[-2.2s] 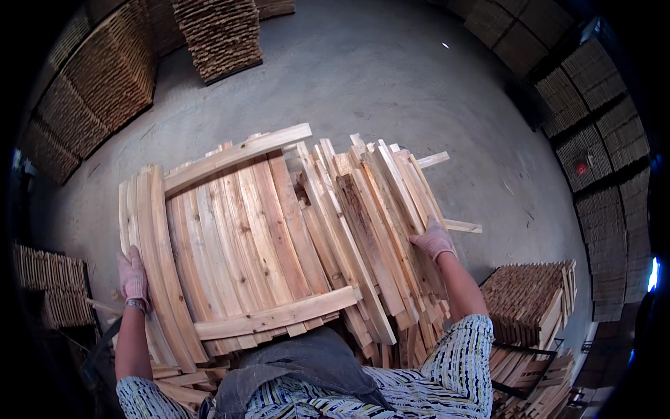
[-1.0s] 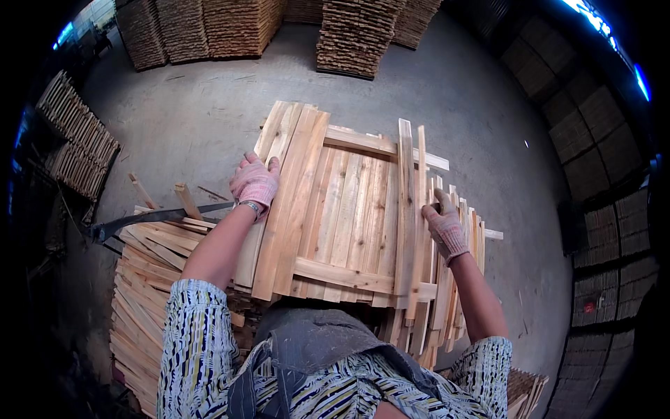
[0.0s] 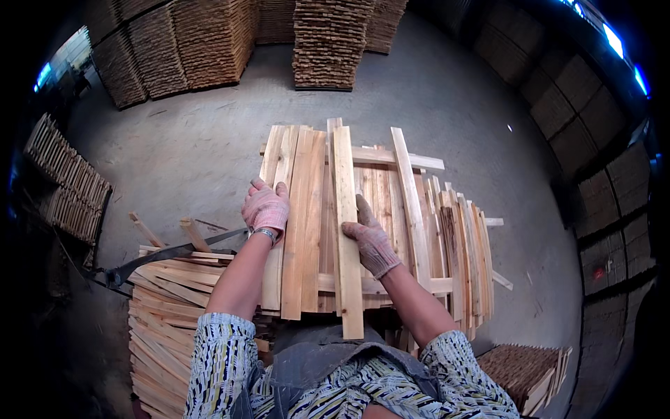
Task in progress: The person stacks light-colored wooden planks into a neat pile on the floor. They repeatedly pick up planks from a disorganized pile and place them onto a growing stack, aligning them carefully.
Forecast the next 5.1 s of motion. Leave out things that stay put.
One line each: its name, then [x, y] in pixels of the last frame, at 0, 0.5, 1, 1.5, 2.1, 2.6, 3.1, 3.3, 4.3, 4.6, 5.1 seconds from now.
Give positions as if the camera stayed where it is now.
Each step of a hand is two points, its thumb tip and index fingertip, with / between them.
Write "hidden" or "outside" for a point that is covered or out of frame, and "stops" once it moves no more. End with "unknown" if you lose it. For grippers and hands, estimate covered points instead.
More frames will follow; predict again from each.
pale wooden planks: [347, 230] [325, 231] [330, 233] [326, 223] stops
whitish wooden plank: [411, 207] [411, 207] [411, 207] [378, 226] [435, 263] [435, 263] hidden hidden hidden hidden hidden
bunch of tan wooden planks: hidden hidden hidden hidden [481, 261] [465, 265] [463, 276] [457, 265] [455, 237] [392, 225] [408, 213]
left hand: [280, 185]/[253, 182] [274, 181]/[250, 180] [268, 181]/[244, 179] [267, 180]/[248, 186] [255, 176]/[238, 177] [212, 200]/[216, 178] [242, 186]/[225, 179] [240, 177]/[220, 175] [260, 186]/[237, 185] [270, 185]/[244, 183] [274, 185]/[251, 185]
right hand: [340, 228]/[351, 201] [306, 221]/[341, 198] [312, 217]/[339, 194] [362, 209]/[387, 197] [452, 251]/[472, 241] [462, 310]/[479, 310] [466, 321]/[462, 330] [462, 274]/[470, 278] [453, 247]/[458, 228] [387, 227]/[411, 200] [394, 201]/[415, 173]

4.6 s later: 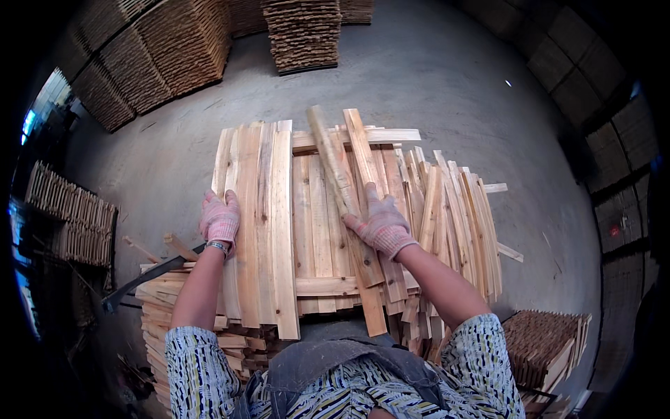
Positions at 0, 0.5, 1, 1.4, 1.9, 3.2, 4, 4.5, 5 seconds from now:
bunch of tan wooden planks: [361, 215] [371, 203] [350, 204] [333, 211] [311, 223] stops
narrow light wooden planks: hidden hidden hidden hidden hidden [432, 243] [441, 252] [449, 236] [329, 216]
left hand: [230, 191]/[208, 193] [233, 191]/[214, 195] [237, 189]/[217, 192] [236, 188]/[215, 191] [234, 189]/[214, 191] [225, 184]/[211, 187] [219, 188]/[203, 186] [225, 193]/[207, 195] [220, 189]/[224, 196]
right hand: [352, 219]/[381, 184] [351, 192]/[378, 154] [337, 192]/[352, 161] [311, 204]/[333, 175] [295, 217]/[313, 186] [302, 210]/[322, 196] [438, 241]/[454, 229] [443, 223]/[451, 209] [321, 187]/[337, 178]

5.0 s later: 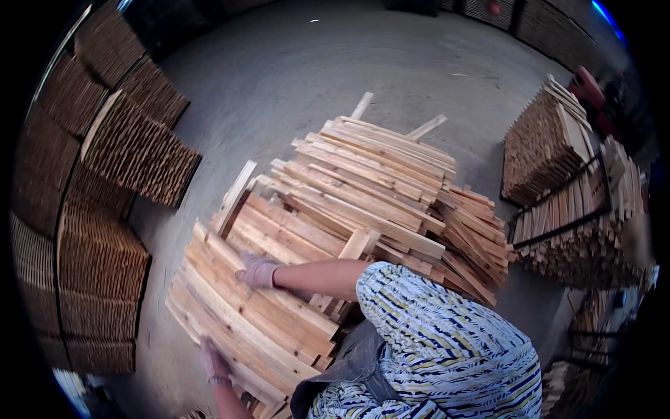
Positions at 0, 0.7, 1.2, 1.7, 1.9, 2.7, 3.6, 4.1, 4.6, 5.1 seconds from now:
bunch of knotty wooden planks: [372, 173] [381, 168] [368, 169] [359, 187] [360, 183] [276, 257] stops
left hand: [205, 336]/[215, 335] [233, 371]/[245, 376] [215, 366]/[224, 365] [216, 354]/[216, 368] [217, 354]/[217, 367] [223, 342]/[211, 355] [216, 346]/[208, 356] [234, 366]/[215, 364] [217, 370]/[208, 366] [215, 353]/[208, 368]
right hand: [237, 273]/[244, 253] [436, 193]/[427, 176] [425, 215]/[422, 183] [403, 245]/[407, 205] [363, 190]/[383, 163] [262, 254]/[270, 238] [269, 225]/[274, 197] [382, 173]/[378, 156] [390, 173]/[396, 146] [393, 176]/[399, 150]

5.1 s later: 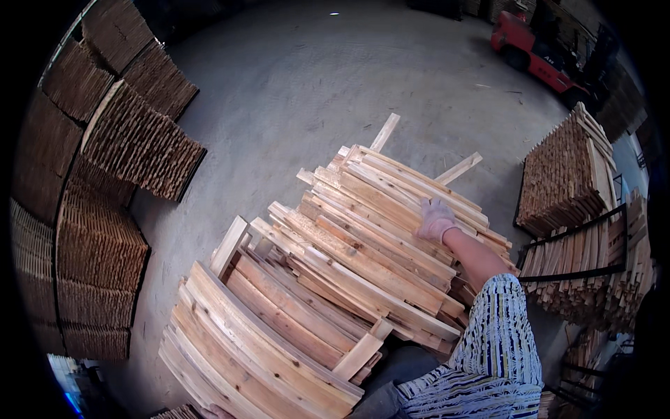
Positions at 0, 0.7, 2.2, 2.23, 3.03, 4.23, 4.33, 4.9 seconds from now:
pair of light wooden planks: [408, 204] [357, 241] [366, 269] [363, 274] [301, 297] [292, 326] stops
yellowish rough wooden plank: hidden hidden hidden hidden hidden [400, 238] [398, 234] [374, 258]
left hand: [210, 406]/[203, 413] [216, 402]/[206, 408] [224, 396]/[212, 392] [226, 395]/[214, 389] [230, 395]/[222, 386] outside/[232, 416] [224, 418]/[230, 414] [218, 413]/[227, 407]
right hand: [415, 235]/[425, 201] [404, 265]/[404, 227] [356, 279]/[358, 248] [349, 286]/[351, 253] [282, 302]/[277, 264] [430, 276]/[433, 261] [406, 265]/[410, 248] [376, 266]/[379, 241]

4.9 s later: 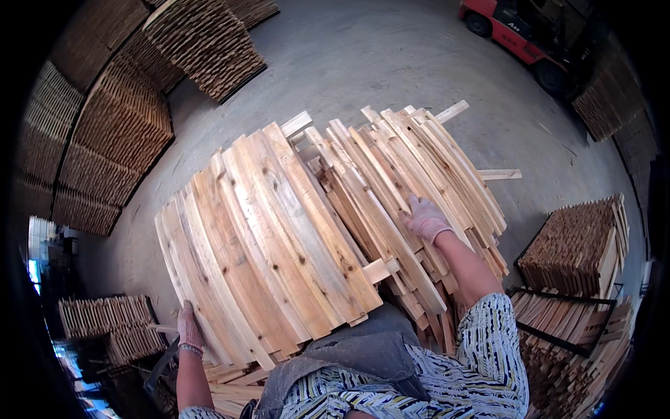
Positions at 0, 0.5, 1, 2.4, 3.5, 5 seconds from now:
yellowish rough wooden plank: [403, 204] [386, 199] [322, 218] [320, 210] stops
bundle of cream wooden slats: hidden hidden [441, 197] [432, 191] [274, 382] [291, 355]
left hand: [183, 302]/[194, 300] [190, 302]/[203, 303] [187, 300]/[200, 297] [181, 303]/[195, 306] [255, 396]/[261, 368] [248, 361]/[267, 348]
right hand: [401, 214]/[412, 194] [396, 201]/[394, 188] [305, 228]/[320, 194] [436, 241]/[449, 236] [365, 361]/[340, 337] [370, 324]/[347, 313]

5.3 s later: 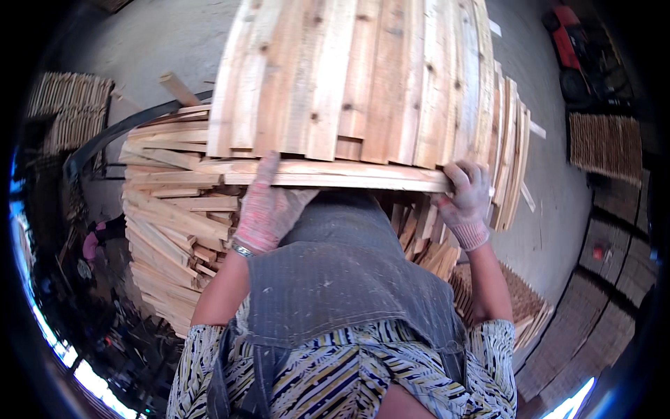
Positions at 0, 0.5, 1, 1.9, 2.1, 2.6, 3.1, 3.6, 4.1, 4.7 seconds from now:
bundle of cream wooden slats: [330, 175] [292, 182] [499, 73] [423, 64] [423, 64] [423, 64] [345, 70] [282, 179] [286, 173] [284, 180]
left hand: [270, 156]/[303, 157] [225, 192]/[253, 169] [253, 49]/[242, 56] [247, 52]/[241, 55] [248, 54]/[239, 56] [252, 52]/[229, 45] [341, 197]/[338, 139] [303, 166]/[320, 169] [299, 165]/[312, 158] [286, 174]/[303, 172]
right hand: [439, 196]/[447, 170] [424, 222]/[445, 193] [502, 146]/[515, 134] [459, 71]/[470, 76] [460, 76]/[477, 80] [441, 71]/[479, 51] [394, 154]/[407, 87] [380, 207]/[378, 153] [390, 190]/[395, 145] [399, 164]/[406, 119]

